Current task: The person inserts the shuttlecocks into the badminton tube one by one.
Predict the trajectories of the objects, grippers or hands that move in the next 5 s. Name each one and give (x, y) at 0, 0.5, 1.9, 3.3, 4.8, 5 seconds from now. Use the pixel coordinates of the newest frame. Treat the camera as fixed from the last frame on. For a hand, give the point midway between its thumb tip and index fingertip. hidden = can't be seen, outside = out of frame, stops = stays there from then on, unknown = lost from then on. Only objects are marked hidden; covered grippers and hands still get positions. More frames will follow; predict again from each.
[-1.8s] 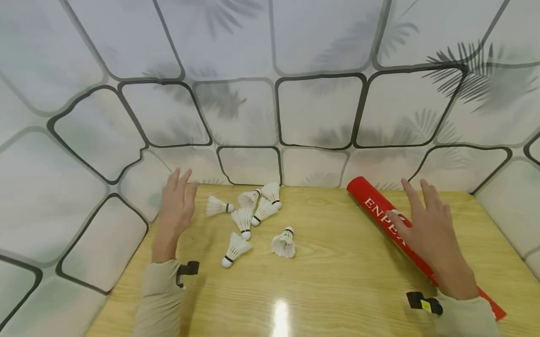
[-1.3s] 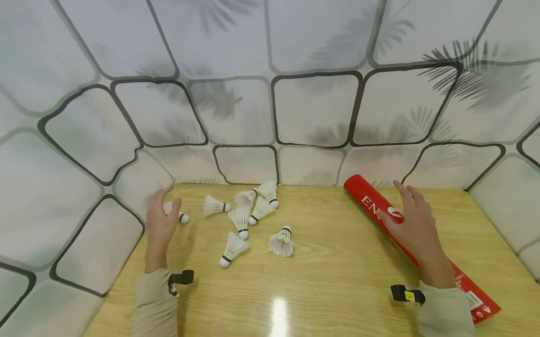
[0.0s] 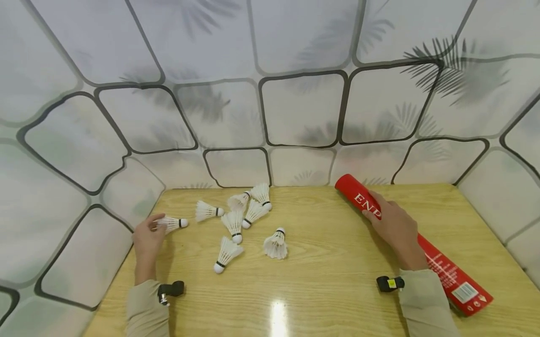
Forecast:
red badminton tube: (370, 207) (370, 200) (370, 202) (350, 216) (346, 220) (345, 220)
white feather shuttlecock: (171, 224) (165, 217) (213, 185) (268, 183) (293, 187) (293, 186)
left hand: (163, 219) (155, 212) (203, 181) (256, 180) (293, 194) (293, 194)
right hand: (366, 201) (366, 196) (361, 197) (339, 215) (333, 217) (333, 218)

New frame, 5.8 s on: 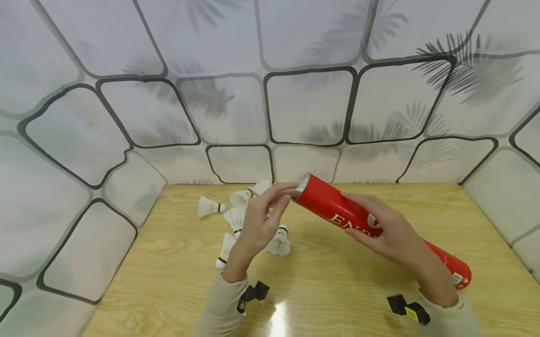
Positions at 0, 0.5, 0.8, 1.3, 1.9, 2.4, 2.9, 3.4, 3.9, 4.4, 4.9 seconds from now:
red badminton tube: (359, 218) (373, 213) (377, 212) (378, 211) (379, 211) (380, 211) (383, 210) (378, 212) (375, 214) (365, 218) (362, 219)
white feather shuttlecock: (303, 183) (317, 179) (320, 177) (322, 176) (323, 176) (325, 176) (327, 174) (323, 176) (318, 179) hidden hidden
white feather shuttlecock: (280, 242) (280, 242) (280, 242) (283, 242) (278, 233) (278, 217) (276, 197) (275, 179) (285, 178) (288, 180) (299, 184)
left hand: (295, 192) (292, 200) (289, 216) (280, 234) (278, 229) (271, 215) (266, 195) (264, 177) (270, 177) (274, 181) (287, 186)
right hand: (345, 214) (360, 208) (364, 208) (365, 207) (366, 208) (367, 207) (370, 206) (366, 208) (362, 211) (352, 215) (350, 215)

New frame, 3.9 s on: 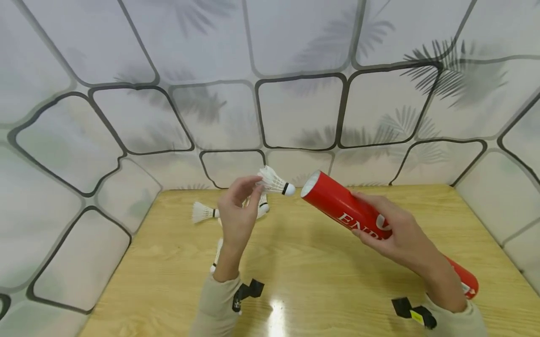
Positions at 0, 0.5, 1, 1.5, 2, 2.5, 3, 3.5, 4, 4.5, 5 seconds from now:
red badminton tube: (366, 217) (357, 221) (354, 222) (352, 222) (354, 223) (357, 222) (357, 222) (357, 221) (365, 217) (368, 215) (372, 213)
white feather shuttlecock: (276, 183) (279, 185) (290, 189) (295, 187) (297, 186) (301, 189) (301, 189) (302, 188) (308, 185) (312, 182) (317, 179)
white feather shuttlecock: (217, 256) (217, 256) (217, 256) (217, 256) (217, 256) (217, 256) (217, 256) (217, 256) (217, 256) (217, 256) (228, 258)
left hand: (262, 182) (266, 186) (279, 191) (290, 197) (295, 199) (299, 203) (298, 201) (296, 200) (272, 197) (257, 220) (232, 250)
right hand: (353, 214) (344, 218) stops

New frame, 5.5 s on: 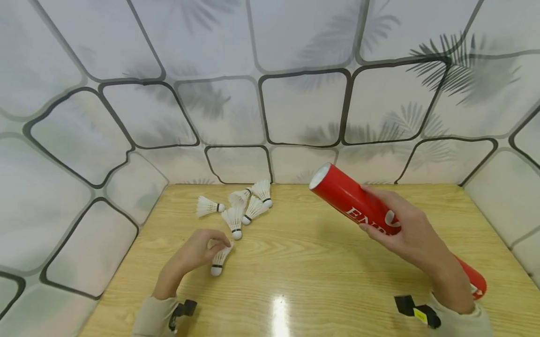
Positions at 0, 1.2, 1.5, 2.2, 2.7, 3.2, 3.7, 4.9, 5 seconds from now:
red badminton tube: (375, 211) (373, 212) (371, 213) (366, 216) (357, 219) (351, 219) stops
white feather shuttlecock: (320, 176) (317, 178) (315, 178) (310, 182) hidden hidden hidden hidden hidden
white feather shuttlecock: (220, 258) (253, 213) (259, 201) (267, 182) (262, 183) (270, 185) (275, 185) stops
left hand: (228, 246) (249, 205) (253, 193) (260, 183) (263, 183) (278, 188) (286, 192) (293, 196) (291, 195)
right hand: (363, 208) (360, 209) (357, 209) (351, 212) (344, 215) (338, 217) stops

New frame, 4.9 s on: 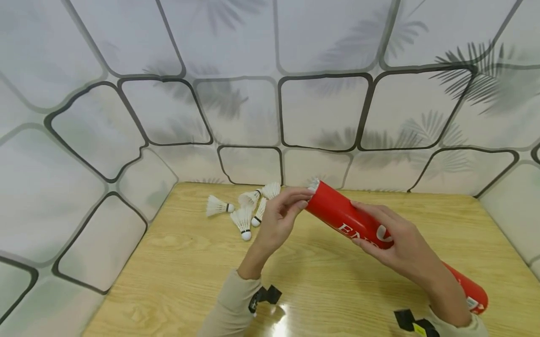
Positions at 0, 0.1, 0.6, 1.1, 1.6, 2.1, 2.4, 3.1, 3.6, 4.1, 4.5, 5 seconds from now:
red badminton tube: (367, 227) (367, 227) (371, 225) (369, 225) (372, 224) (371, 224) (372, 224) (374, 224) (377, 222) (385, 219) (382, 220) (378, 221)
white feather shuttlecock: (312, 187) (312, 187) (314, 191) (313, 192) (315, 190) (314, 189) (314, 189) (317, 189) (320, 187) (327, 182) (324, 182) (320, 184)
white feather shuttlecock: (243, 222) (243, 222) (243, 222) (243, 222) (243, 222) (247, 227) (248, 227) (256, 212) (263, 186) (259, 178) (264, 179) (278, 182)
left hand: (309, 199) (308, 198) (277, 189) (251, 192) (247, 204) (248, 213) (248, 213) (247, 195) (252, 178) (244, 173) (248, 173) (259, 176)
right hand: (353, 223) (353, 223) (358, 222) (355, 222) (359, 222) (358, 222) (358, 222) (360, 221) (363, 220) (371, 217) (369, 217) (365, 219)

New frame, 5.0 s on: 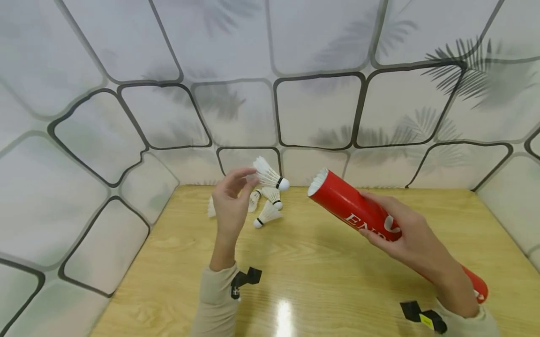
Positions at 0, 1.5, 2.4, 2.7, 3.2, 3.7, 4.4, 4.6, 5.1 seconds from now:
red badminton tube: (375, 216) (367, 221) stops
white feather shuttlecock: (270, 176) (301, 183) (306, 184) (310, 184) (309, 186) (308, 187) (307, 191) stops
left hand: (257, 175) (290, 186) (302, 193) (308, 196) (305, 199) (305, 199) (291, 192) (286, 191) (277, 200)
right hand: (362, 215) (353, 218) stops

